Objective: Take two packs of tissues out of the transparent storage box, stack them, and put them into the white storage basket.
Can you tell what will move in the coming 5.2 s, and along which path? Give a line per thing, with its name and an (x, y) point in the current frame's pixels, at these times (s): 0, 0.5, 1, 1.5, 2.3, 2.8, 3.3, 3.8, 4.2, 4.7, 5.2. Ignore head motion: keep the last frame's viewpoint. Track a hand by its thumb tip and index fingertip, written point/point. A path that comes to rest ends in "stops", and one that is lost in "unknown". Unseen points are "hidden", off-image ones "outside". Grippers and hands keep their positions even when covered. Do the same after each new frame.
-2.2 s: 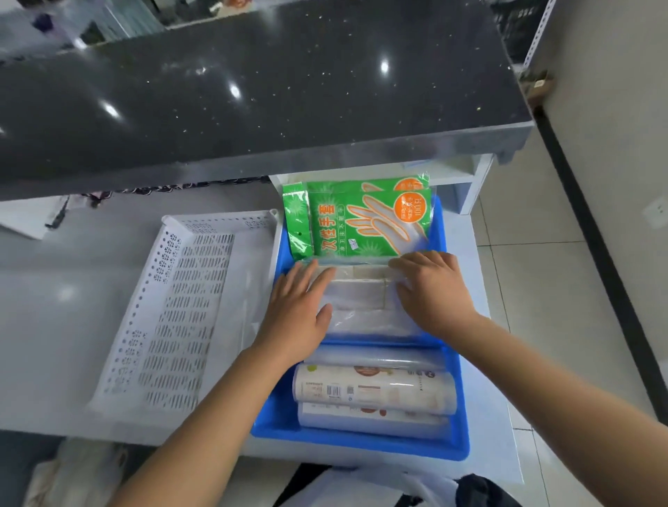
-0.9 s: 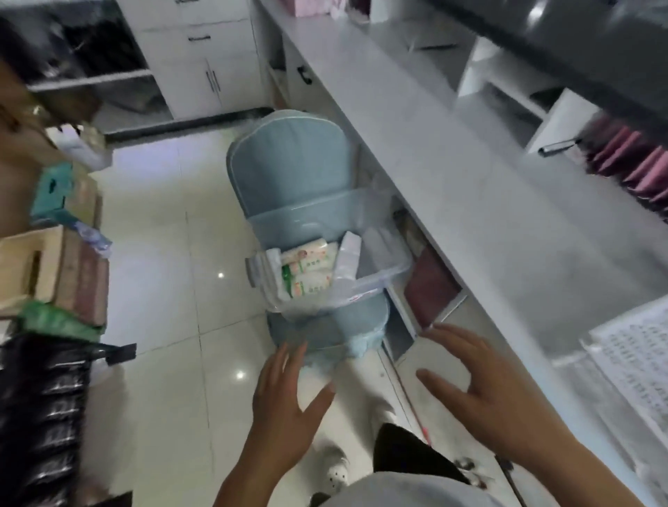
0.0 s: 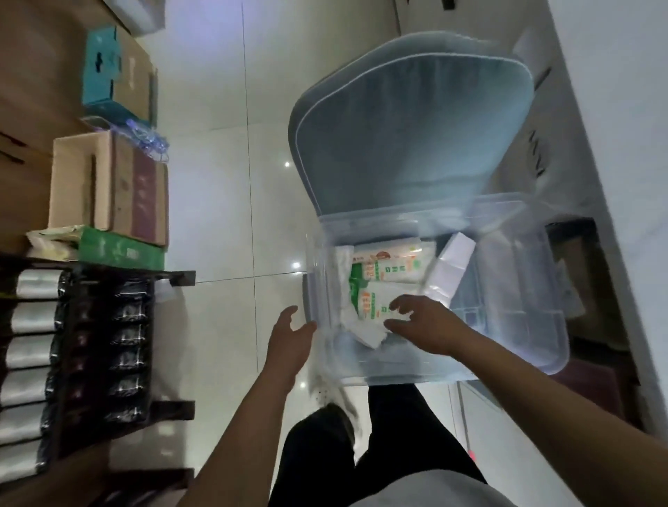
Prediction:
wide white bag bundle with rubber band: (348, 296) (348, 296) (349, 287) (392, 289) (384, 319) (369, 318) (330, 334) (409, 434) outside outside outside
narrow white bag bundle with rubber band: (446, 274) (446, 274) (446, 274) (446, 274) (446, 274) (436, 283) (411, 346) outside outside outside outside
left hand: (315, 319)/(299, 302) (318, 316)/(310, 297) (314, 317)/(304, 291) (387, 302)/(382, 282) (372, 343)/(374, 315) (362, 345)/(358, 315) (322, 366)/(316, 321) (389, 488)/(404, 384) outside outside outside
right hand: (383, 322)/(388, 308) (337, 303)/(347, 303) (350, 300)/(353, 302) (411, 291)/(400, 279) (438, 290)/(465, 303) (429, 301)/(435, 298) (414, 360)/(412, 343) outside outside outside outside

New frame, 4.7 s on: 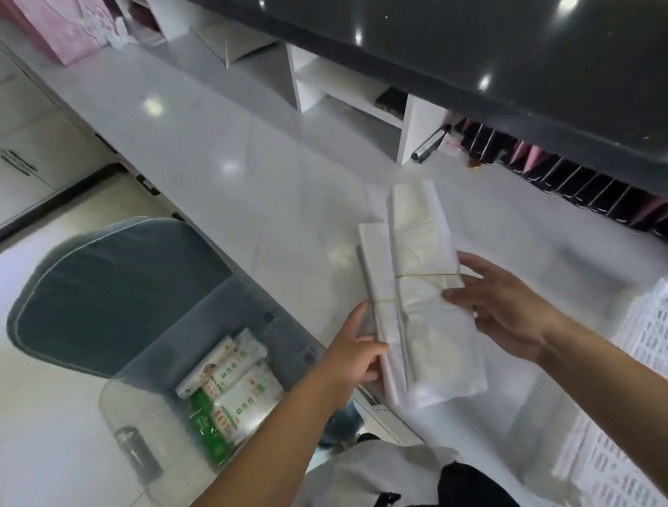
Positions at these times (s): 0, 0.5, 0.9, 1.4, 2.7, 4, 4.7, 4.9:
wide white bag bundle with rubber band: (383, 312) (363, 302) (367, 302) (383, 331) (411, 360) outside hidden hidden
narrow white bag bundle with rubber band: (434, 293) (399, 312) (401, 311) (399, 329) (420, 348) outside outside outside
left hand: (391, 348)/(377, 301) (371, 301)/(361, 278) (377, 301)/(359, 276) (380, 332)/(389, 320) (350, 307)/(370, 311) outside (620, 422)/(645, 395) (615, 422)/(648, 396)
right hand: (445, 298)/(435, 261) (418, 325)/(401, 281) (407, 332)/(422, 303) (406, 369)/(406, 349) (502, 393)/(484, 366) outside outside (663, 431)/outside

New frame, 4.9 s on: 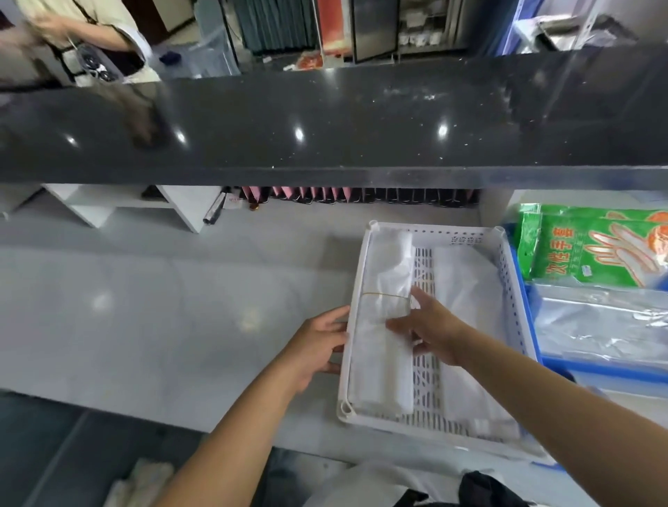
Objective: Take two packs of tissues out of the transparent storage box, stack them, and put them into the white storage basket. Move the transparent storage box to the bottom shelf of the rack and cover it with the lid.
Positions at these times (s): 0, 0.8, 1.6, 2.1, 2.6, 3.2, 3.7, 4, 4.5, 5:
left hand: (352, 339)/(363, 310) (308, 347)/(308, 321) outside outside outside outside outside outside outside outside
right hand: (387, 326)/(392, 301) (356, 306)/(363, 274) outside outside (116, 469)/(147, 421) (173, 484)/(183, 484) outside outside unknown

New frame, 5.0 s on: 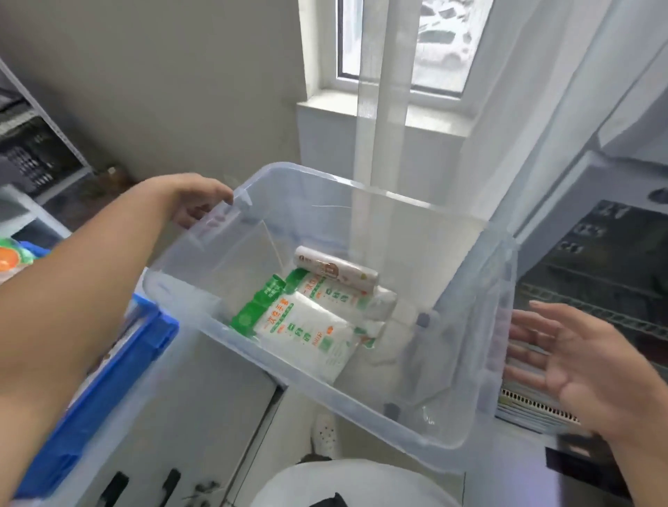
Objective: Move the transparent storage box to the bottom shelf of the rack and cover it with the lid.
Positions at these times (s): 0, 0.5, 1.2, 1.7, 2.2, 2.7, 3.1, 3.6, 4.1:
transparent storage box: (339, 314) (294, 202) (189, 143) (119, 129) (41, 135) outside outside outside outside
left hand: (232, 208)/(228, 215) (226, 140)/(221, 144) (92, 132)/(93, 136) (27, 129)/(32, 147) outside outside outside outside outside
right hand: (532, 316)/(489, 321) (420, 165)/(400, 184) (239, 76)/(238, 87) (145, 62)/(152, 72) (45, 82)/(55, 89) outside outside outside outside

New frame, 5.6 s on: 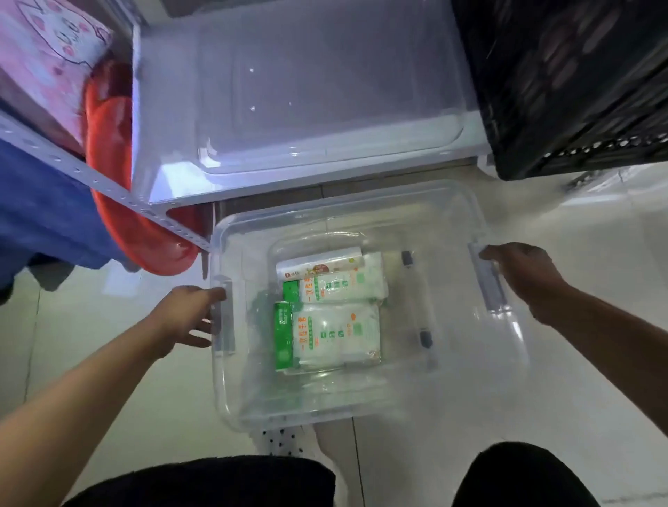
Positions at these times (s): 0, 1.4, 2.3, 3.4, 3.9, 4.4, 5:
transparent storage box: (363, 305) (369, 340) stops
transparent box lid: (329, 89) (341, 102) (359, 294) (374, 307) (372, 303) (348, 315) (347, 308)
right hand: (478, 250)/(482, 259) (633, 119)/(662, 56) (480, 244)/(495, 227) (290, 348)/(288, 300) (290, 341)/(290, 297) (469, 281)/(509, 234) (467, 274)/(484, 264)

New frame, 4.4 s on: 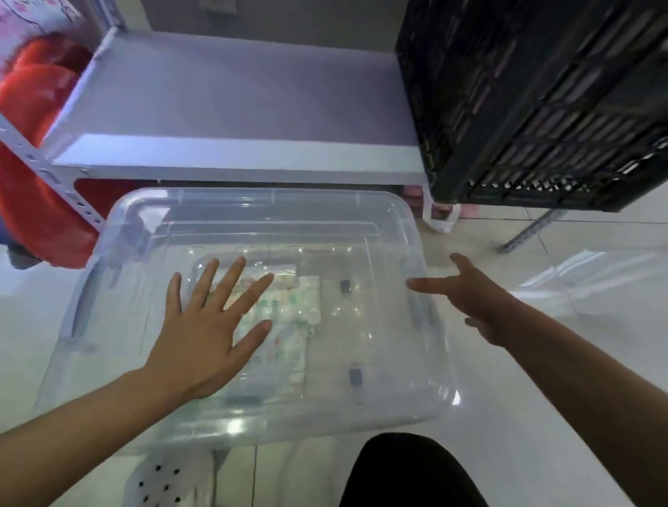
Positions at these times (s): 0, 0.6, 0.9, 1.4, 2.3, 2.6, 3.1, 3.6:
transparent storage box: (256, 324) (256, 324) (256, 324) (261, 339) (214, 8) outside outside outside
transparent box lid: (256, 308) (259, 307) (268, 307) (267, 310) outside outside outside outside
left hand: (266, 321)/(268, 275) (270, 319)/(269, 276) (252, 321)/(261, 274) (68, 419)/(94, 355) outside outside outside outside
right hand: (396, 284)/(440, 252) (397, 287)/(416, 279) (402, 294)/(424, 280) (429, 389)/(413, 342) (544, 116)/(538, 41) (453, 171)/(554, 63) outside (403, 15)/outside

